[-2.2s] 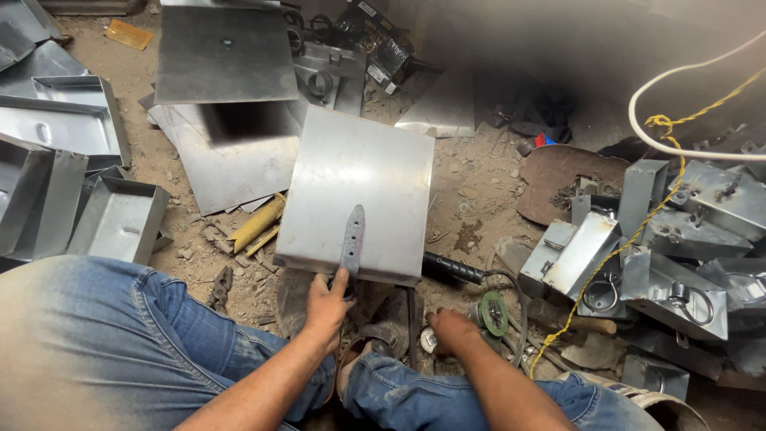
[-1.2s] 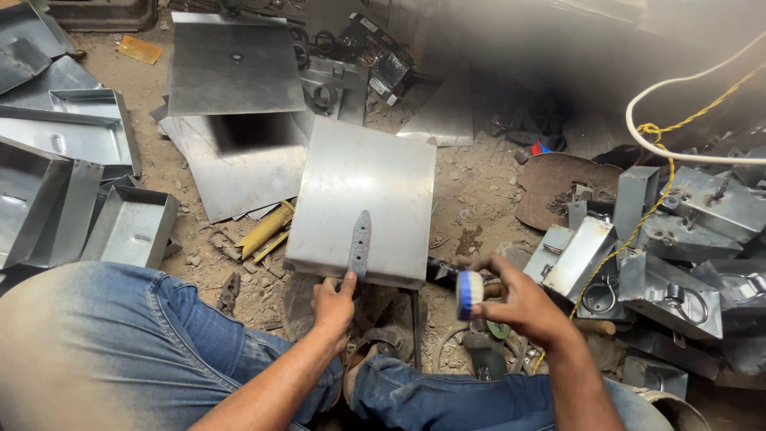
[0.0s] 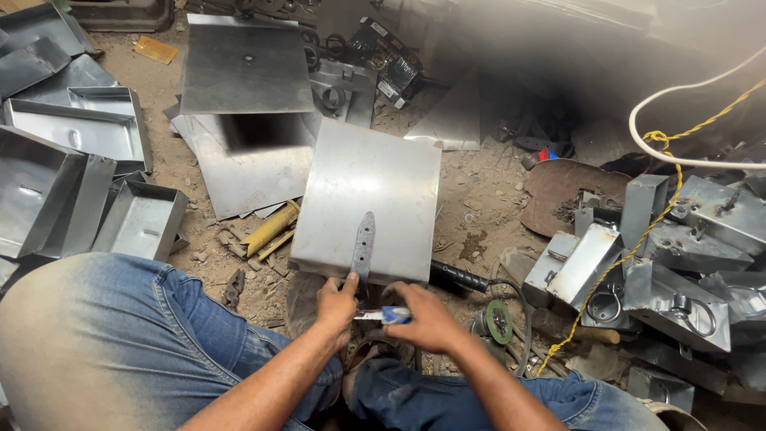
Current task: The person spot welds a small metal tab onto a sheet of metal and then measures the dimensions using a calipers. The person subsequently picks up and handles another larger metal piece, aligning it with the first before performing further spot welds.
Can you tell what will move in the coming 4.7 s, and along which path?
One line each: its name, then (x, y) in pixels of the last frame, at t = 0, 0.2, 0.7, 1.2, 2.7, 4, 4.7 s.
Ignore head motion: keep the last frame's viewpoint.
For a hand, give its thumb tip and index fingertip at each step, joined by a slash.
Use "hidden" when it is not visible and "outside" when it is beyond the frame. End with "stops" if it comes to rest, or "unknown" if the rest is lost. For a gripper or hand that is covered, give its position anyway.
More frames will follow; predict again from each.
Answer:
blue tape measure: (396, 315) (438, 313) (496, 286) (510, 268) (498, 260) stops
right hand: (384, 332)/(389, 294) (433, 325)/(420, 302) (489, 289)/(487, 280) (498, 268)/(506, 258) (485, 264)/(493, 258) stops

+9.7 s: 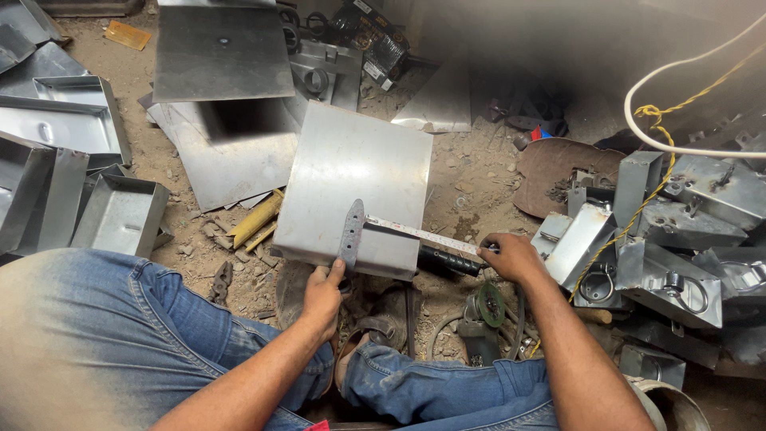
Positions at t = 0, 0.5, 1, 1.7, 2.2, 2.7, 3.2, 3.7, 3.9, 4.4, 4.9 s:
blue tape measure: (492, 248) (492, 248) (493, 249) (492, 249) (491, 250) (452, 242) (415, 234) stops
right hand: (478, 252)/(485, 245) (478, 252)/(485, 245) (479, 253)/(486, 245) (479, 253)/(485, 246) (479, 254)/(486, 247) (444, 244)/(450, 236) (413, 240)/(419, 234) stops

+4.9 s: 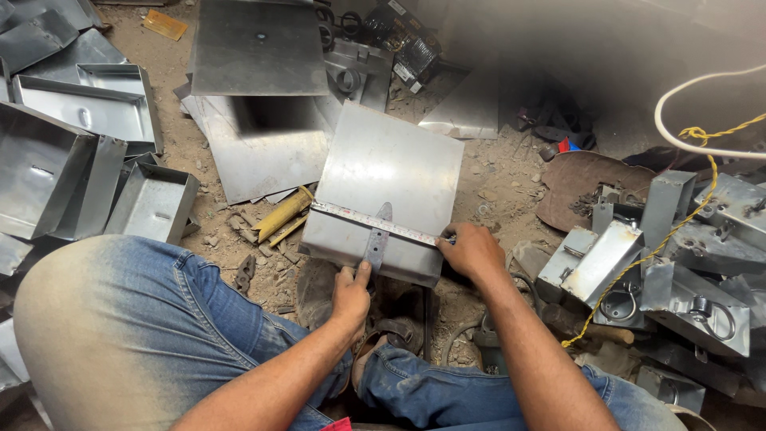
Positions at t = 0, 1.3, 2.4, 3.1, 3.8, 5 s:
blue tape measure: (449, 238) (443, 316) (451, 333) stops
welding electrode holder: (465, 266) (465, 266) (497, 217) (501, 225) (498, 229) (495, 228)
right hand: (437, 244)/(446, 237) (436, 329)/(448, 312) (500, 222)/(511, 208) (482, 243)/(488, 228) (482, 250)/(488, 237) (476, 253)/(476, 224)

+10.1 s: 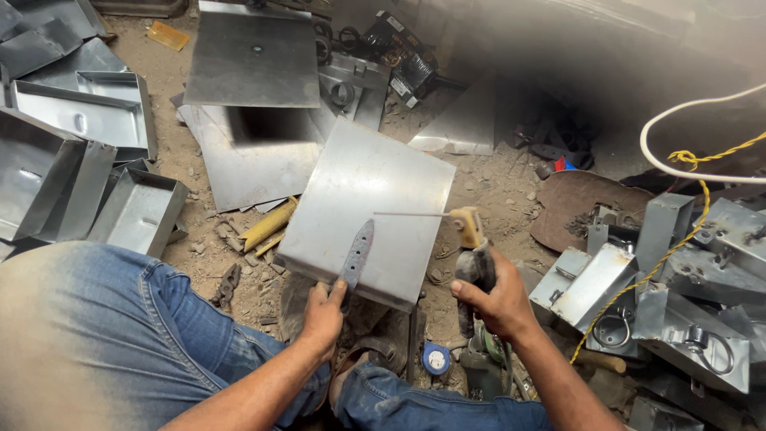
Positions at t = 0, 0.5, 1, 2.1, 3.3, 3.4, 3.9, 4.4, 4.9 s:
welding electrode holder: (475, 266) (476, 265) (467, 269) (474, 268) (474, 269) (473, 269) (471, 268) (496, 261) (468, 254)
right hand: (453, 286)/(463, 266) (454, 283)/(465, 268) (445, 288)/(458, 267) (454, 287)/(463, 265) (454, 286)/(465, 271) (453, 285)/(464, 271) (451, 286)/(460, 264) (474, 277)/(485, 261) (466, 267)/(481, 251)

